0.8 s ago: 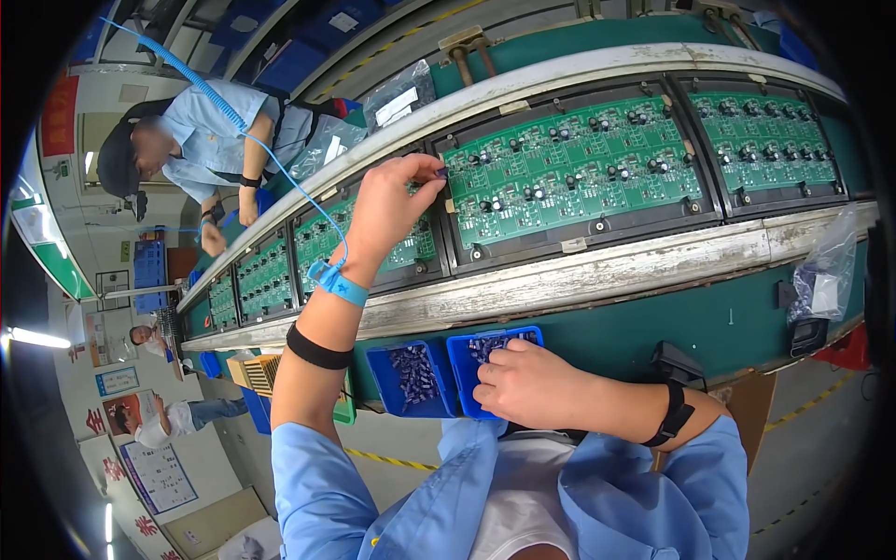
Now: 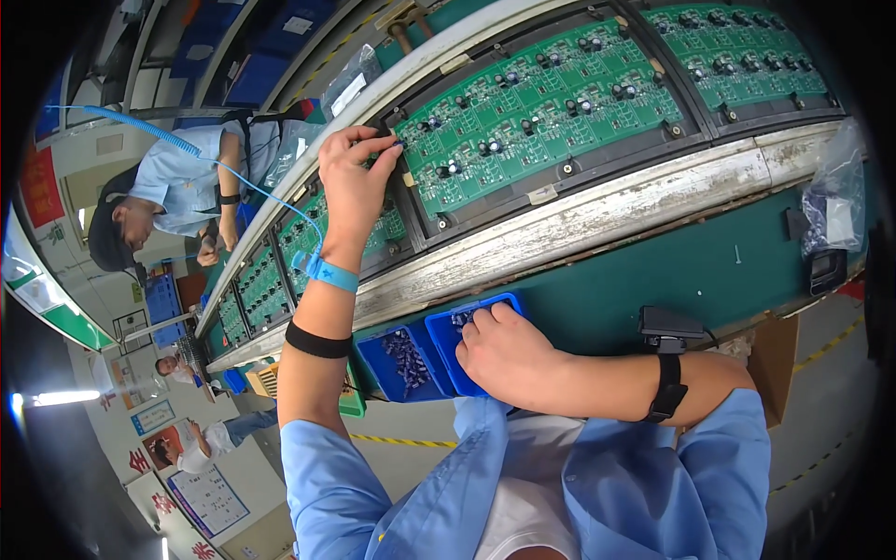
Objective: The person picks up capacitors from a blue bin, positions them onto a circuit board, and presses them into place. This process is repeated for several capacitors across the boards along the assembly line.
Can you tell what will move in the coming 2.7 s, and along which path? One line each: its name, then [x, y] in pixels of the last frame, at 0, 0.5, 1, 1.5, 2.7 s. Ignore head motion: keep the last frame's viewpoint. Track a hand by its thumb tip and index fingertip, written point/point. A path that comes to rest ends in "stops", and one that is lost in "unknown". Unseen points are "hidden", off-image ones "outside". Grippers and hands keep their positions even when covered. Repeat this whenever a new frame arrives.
small dark purple capacitor: [399, 141] [402, 141] [417, 136] [445, 109] hidden
left hand: [381, 147]/[377, 137] [381, 145]/[375, 136] [399, 137]/[393, 131] [424, 112]/[417, 105] [607, 265]/[609, 265]
right hand: [473, 366]/[476, 357] [471, 367]/[474, 358] [480, 362]/[483, 352] [506, 341]/[509, 329] [585, 64]/[577, 59]

